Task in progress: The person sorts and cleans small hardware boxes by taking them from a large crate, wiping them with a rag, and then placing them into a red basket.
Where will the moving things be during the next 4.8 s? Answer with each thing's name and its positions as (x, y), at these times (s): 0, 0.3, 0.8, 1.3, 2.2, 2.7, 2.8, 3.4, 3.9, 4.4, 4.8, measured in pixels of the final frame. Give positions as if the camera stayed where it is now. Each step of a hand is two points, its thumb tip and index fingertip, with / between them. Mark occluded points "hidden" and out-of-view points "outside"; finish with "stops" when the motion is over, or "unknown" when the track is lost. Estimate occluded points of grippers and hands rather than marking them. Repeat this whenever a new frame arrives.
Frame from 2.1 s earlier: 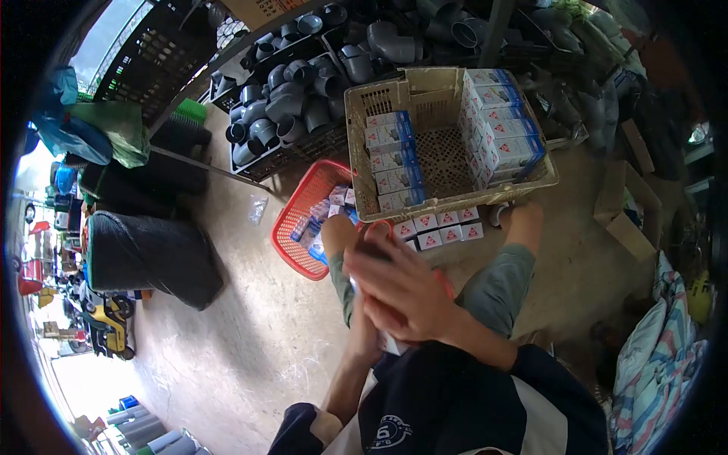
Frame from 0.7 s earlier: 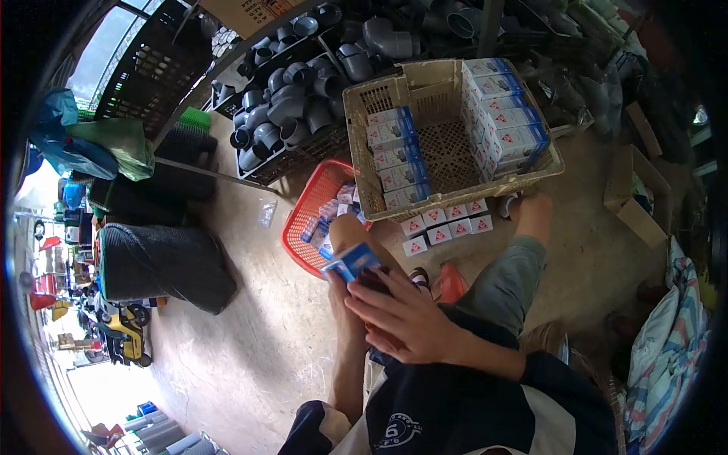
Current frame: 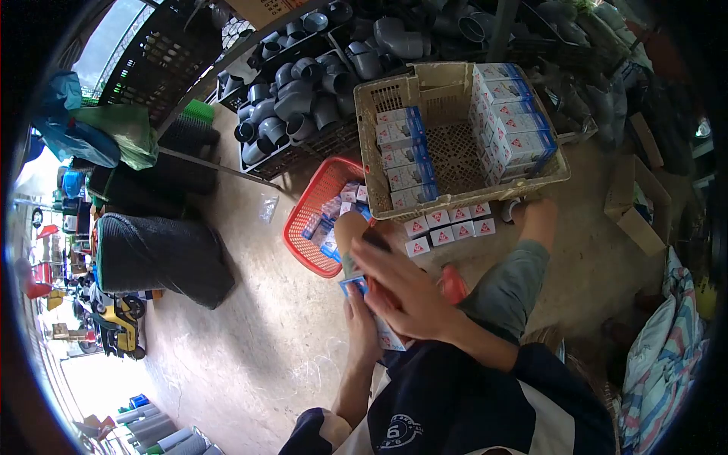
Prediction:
red-orange rag: (384, 284) (393, 286) (423, 312) (438, 310) (427, 301) (411, 299) (406, 291) (408, 309) (423, 284) (456, 284) (476, 290)
blue and white hardware box: (374, 314) (385, 319) (384, 302) (390, 284) (390, 295) (377, 279) (369, 271) (391, 300) (333, 295) (327, 244) (329, 204)
left hand: (345, 284)/(366, 269) (363, 282)/(374, 265) (360, 281)/(371, 264) (349, 268)/(368, 247) (384, 279)/(401, 255) (348, 273)/(380, 248) (344, 273)/(375, 245) (409, 306)/(386, 272) (319, 310)/(329, 276) (310, 243)/(322, 235) (316, 209)/(330, 204)
right hand: (371, 291)/(357, 249) (374, 290)/(357, 251) (398, 279)/(393, 235) (432, 290)/(417, 257) (403, 291)/(402, 241) (401, 279)/(404, 244) (390, 293)/(387, 263) (394, 287)/(377, 265) (423, 244)/(405, 259) (469, 256)/(452, 263) (482, 265)/(468, 272)

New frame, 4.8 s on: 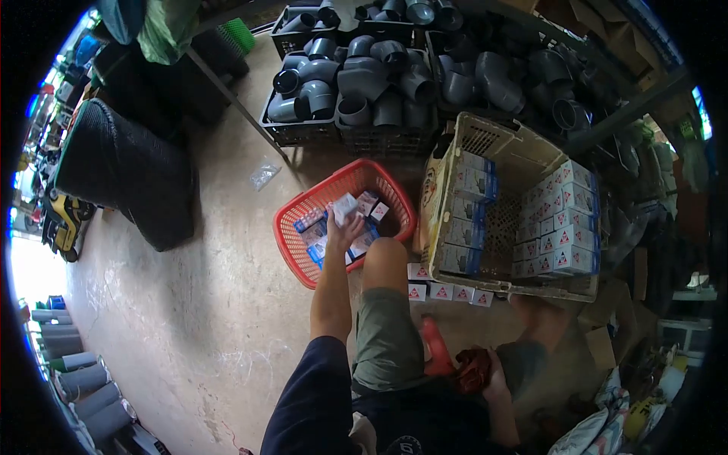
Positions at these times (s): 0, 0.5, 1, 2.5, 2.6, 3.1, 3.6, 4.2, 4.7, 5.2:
red-orange rag: (473, 369) (469, 350) (456, 343) (468, 399) (461, 388) (473, 413) (476, 425) (509, 412) (497, 429) (495, 432)
blue and white hardware box: (345, 209) (360, 214) stops
blue and white hardware box: (474, 183) (474, 183) (474, 183) (439, 402) (426, 387) (443, 398) (424, 417) (434, 369) (425, 348) (453, 354)
left hand: (329, 209)/(345, 209) (349, 340)/(355, 333) (461, 251)/(457, 223) (443, 414)/(446, 379) (436, 401)/(432, 363) (452, 438)/(428, 360) (422, 371)/(445, 356) (426, 368)/(450, 349) (400, 353)/(445, 327) (424, 374)/(472, 354)
right hand: (488, 347)/(472, 349) (472, 319)/(464, 324) (452, 316)/(453, 318) (463, 350)/(454, 341) (460, 368)/(453, 345) (497, 359)/(446, 349) (452, 432)/(460, 403) (497, 420)/(505, 387) (528, 410)/(489, 393) outside/(478, 434)

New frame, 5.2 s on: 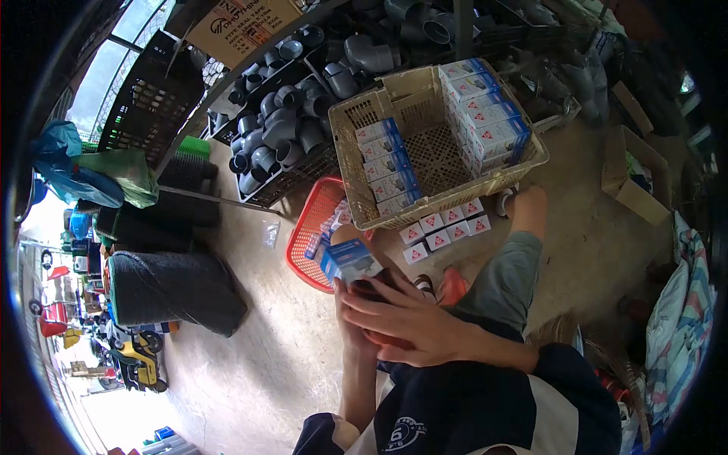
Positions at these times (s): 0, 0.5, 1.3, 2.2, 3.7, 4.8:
red-orange rag: (381, 313) (382, 311) (380, 301) (410, 308) (398, 290) (404, 307)
blue and white hardware box: (355, 268) (363, 312) (388, 326) (354, 288) (367, 285) (371, 296)
left hand: (325, 286)/(370, 262) (332, 291)/(363, 268) (358, 289)/(352, 267) (293, 284)/(327, 250) (355, 266)/(366, 246) (338, 269)/(364, 245)
right hand: (374, 357)/(345, 311) (357, 302)/(354, 260) (361, 300)/(338, 281) (397, 288)/(386, 268) (385, 289)/(362, 257) (388, 289)/(383, 249)

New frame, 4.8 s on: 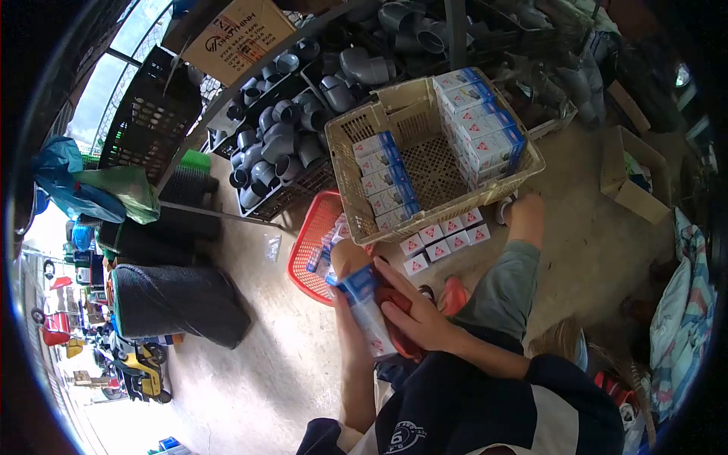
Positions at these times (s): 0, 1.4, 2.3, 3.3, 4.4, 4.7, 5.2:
red-orange rag: (400, 322) (387, 329) (350, 323) (474, 283) (460, 282) stops
blue and white hardware box: (369, 312) (345, 308) (330, 303) (360, 233) (357, 220) (362, 221) (356, 223)
left hand: (336, 287)/(361, 262) (304, 307)/(322, 281) (310, 299)/(331, 285) (363, 226)/(352, 223) (360, 222)/(347, 215) (359, 222)/(355, 219) (347, 231)/(348, 226)
right hand: (385, 305)/(380, 266) (380, 311)/(375, 290) (349, 322)/(336, 308) (475, 259)/(473, 261) (461, 260)/(457, 264) stops

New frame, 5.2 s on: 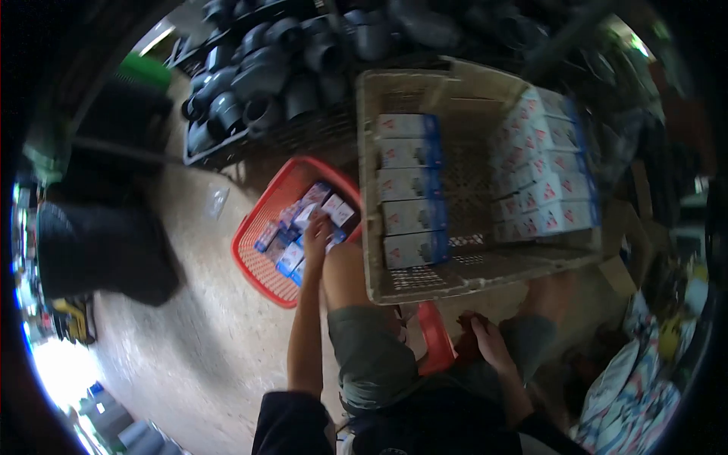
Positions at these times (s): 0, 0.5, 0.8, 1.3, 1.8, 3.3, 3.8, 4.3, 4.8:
red-orange rag: (469, 339) (452, 331) hidden hidden hidden outside outside outside (474, 450)
blue and white hardware box: (407, 126) (407, 126) (417, 131) (424, 132) (415, 129) (394, 418) (395, 434) (376, 415) (409, 437)
left hand: (325, 224)/(326, 216) (460, 147)/(465, 125) (408, 138)/(412, 114) (416, 142)/(424, 122) (409, 136)/(420, 111) (360, 421)/(386, 394) (389, 428)/(399, 400) (340, 424)/(371, 393) outside/(402, 418)
right hand: (473, 319)/(462, 318) (440, 317)/(445, 317) (447, 317)/(450, 321) (454, 313)/(452, 316) (440, 316)/(444, 317) outside/(455, 432) outside outside/(469, 446) outside/(454, 443)

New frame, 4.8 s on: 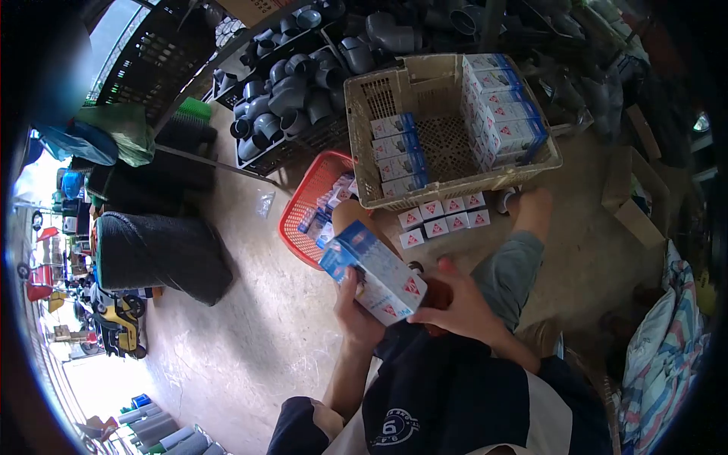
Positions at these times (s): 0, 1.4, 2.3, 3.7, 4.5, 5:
red-orange rag: (435, 298) (441, 273) (409, 251) (423, 266) (433, 307) (411, 285)
blue and white hardware box: (373, 273) (409, 274) (394, 293) (402, 306) (374, 268) (397, 290)
left hand: (339, 268)/(364, 249) (376, 258)/(378, 231) (394, 272)/(372, 247) (375, 274)/(389, 257) (339, 247)/(369, 231) (364, 261)/(390, 243)
right hand: (412, 311)/(416, 291) (432, 248)/(416, 212) (394, 249)/(384, 206) (400, 256)/(393, 215) (423, 297)/(401, 271) (373, 264)/(367, 219)

